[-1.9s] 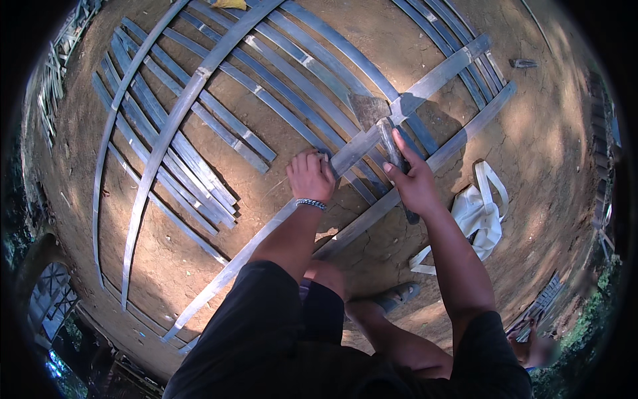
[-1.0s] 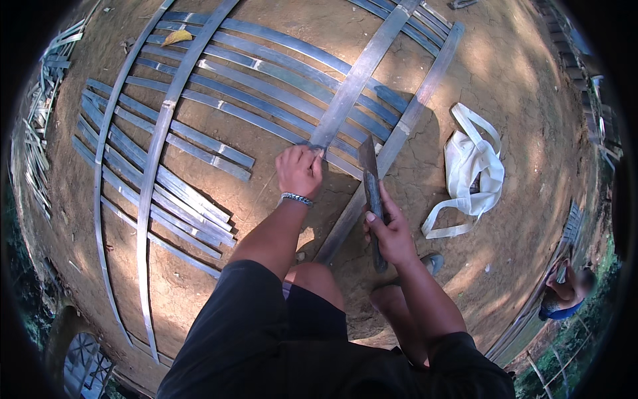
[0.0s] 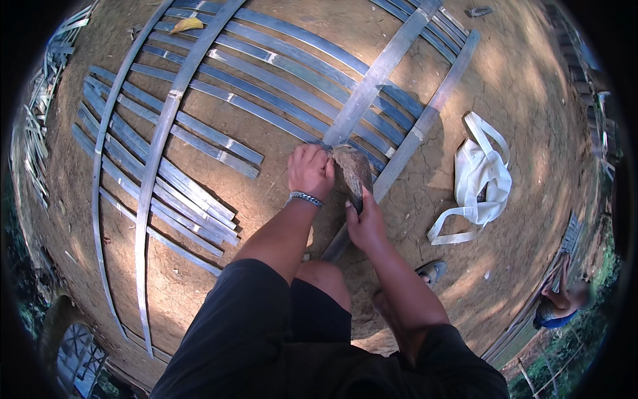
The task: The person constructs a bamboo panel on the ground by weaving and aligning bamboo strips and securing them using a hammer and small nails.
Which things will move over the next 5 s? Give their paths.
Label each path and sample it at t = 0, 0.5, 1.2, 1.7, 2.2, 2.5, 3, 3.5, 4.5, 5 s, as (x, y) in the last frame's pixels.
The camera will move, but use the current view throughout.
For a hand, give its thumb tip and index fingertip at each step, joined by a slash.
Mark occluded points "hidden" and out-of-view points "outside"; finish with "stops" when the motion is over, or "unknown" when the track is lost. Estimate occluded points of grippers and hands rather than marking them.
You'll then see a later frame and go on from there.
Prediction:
hatchet with dark handle: (354, 180) (347, 174) (350, 173) (375, 189) (347, 176) (353, 181) (371, 182) (436, 245) (448, 331) (446, 325)
left hand: (330, 160)/(325, 158) (329, 159)/(324, 157) (317, 158)/(312, 145) (317, 158)/(313, 144) (315, 158)/(312, 144) (316, 157)/(313, 143) (316, 156)/(313, 144) (310, 150)/(309, 139) (320, 128)/(313, 131) (317, 128)/(307, 127)
right hand: (349, 205)/(359, 178) (348, 201)/(357, 173) (345, 199)/(355, 176) (348, 206)/(358, 182) (343, 203)/(353, 182) (344, 207)/(357, 183) (363, 206)/(376, 180) (434, 271)/(443, 247) (442, 348)/(453, 339) (439, 345)/(449, 335)

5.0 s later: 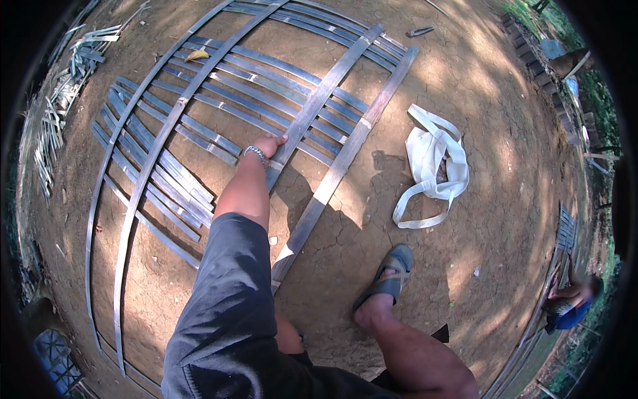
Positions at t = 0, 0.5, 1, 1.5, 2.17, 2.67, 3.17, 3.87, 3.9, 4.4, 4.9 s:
hatchet with dark handle: (441, 334) (440, 331) (449, 308) (452, 297) (440, 287) (432, 285) (422, 261) (404, 202) (405, 200) (401, 201) (380, 203)
right hand: (436, 356)/(446, 345) (436, 356)/(445, 344) (431, 345)/(440, 326) (400, 350)/(406, 328) (403, 349)/(407, 330) (405, 340)/(408, 323) (413, 290)/(419, 275) (416, 229)/(417, 203) (417, 226)/(418, 200) (407, 221)/(411, 195) (321, 184)/(306, 164)

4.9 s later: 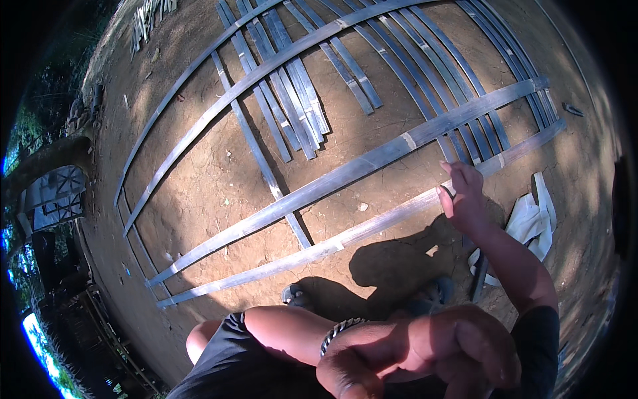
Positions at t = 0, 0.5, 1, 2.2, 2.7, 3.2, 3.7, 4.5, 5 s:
narrow blue-grey bamboo strip: (337, 45) (337, 43) (358, 53) (385, 79) (391, 84) (392, 84) (389, 86) (398, 93) (381, 76)
left hand: (332, 377)/(494, 346) (375, 344)/(375, 348) (382, 354)/(387, 355) (404, 316)/(399, 304) (399, 310)/(403, 292) (410, 296)/(401, 282) (410, 291)/(399, 275) (417, 257)/(414, 240) (401, 116)/(383, 99)
right hand: (443, 190)/(444, 163) (372, 94)/(367, 84) (396, 106)/(399, 97) (410, 120)/(408, 116) (415, 123)/(411, 119) (408, 120)/(408, 117) (405, 124)/(407, 118) (458, 149)/(462, 129) (438, 164)/(441, 139)

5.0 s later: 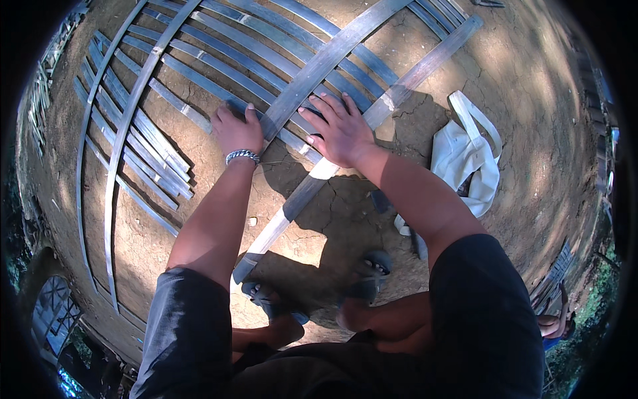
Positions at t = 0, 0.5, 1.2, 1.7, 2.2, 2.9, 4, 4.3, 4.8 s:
left hand: (251, 106)/(225, 100) (249, 100)/(219, 96) (249, 97)/(220, 95) (250, 95)/(221, 93) (251, 94)/(220, 92) (253, 94)/(221, 91) (253, 91)/(218, 85) stops
right hand: (311, 137)/(303, 109) (311, 135)/(304, 107) (312, 131)/(308, 102) (312, 130)/(309, 100) (314, 132)/(311, 100) (313, 136)/(311, 100) (307, 145)/(311, 100) (313, 130)/(316, 99) (317, 124)/(313, 101)

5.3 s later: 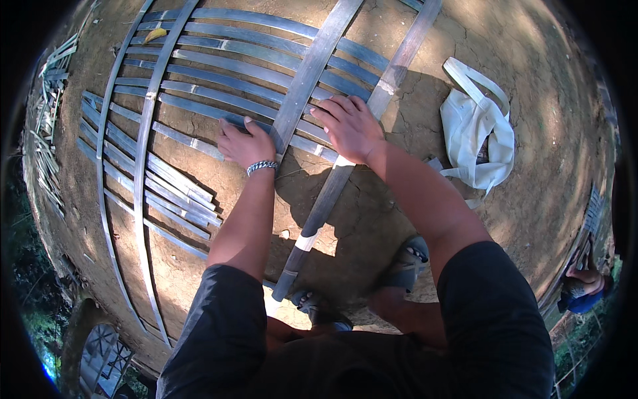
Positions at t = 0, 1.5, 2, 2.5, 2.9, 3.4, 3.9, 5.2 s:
left hand: (248, 118)/(220, 120) (268, 129)/(241, 118) (267, 126)/(239, 116) (258, 119)/(233, 113) (253, 116)/(230, 112) unknown
right hand: (327, 130)/(314, 110) (335, 145)/(319, 121) (335, 140)/(318, 119) (319, 161)/(309, 137) (295, 188)/(291, 169) (295, 182)/(291, 165) (308, 190)/(311, 174) (339, 174)/(354, 167)

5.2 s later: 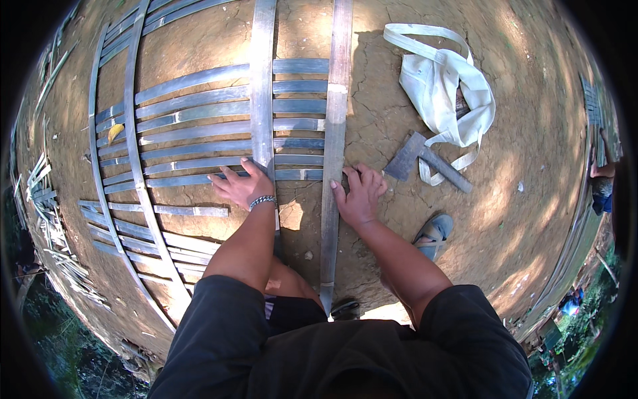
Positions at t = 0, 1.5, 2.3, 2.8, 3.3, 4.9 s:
left hand: (243, 159)/(222, 168) (251, 155)/(218, 175) (246, 153)/(216, 174) (246, 148)/(213, 171) (249, 144)/(212, 166) (237, 134)/(206, 156)
right hand: (333, 184)/(345, 171) (332, 177)/(356, 163) (329, 176)/(353, 161) (328, 171)/(350, 157) stops

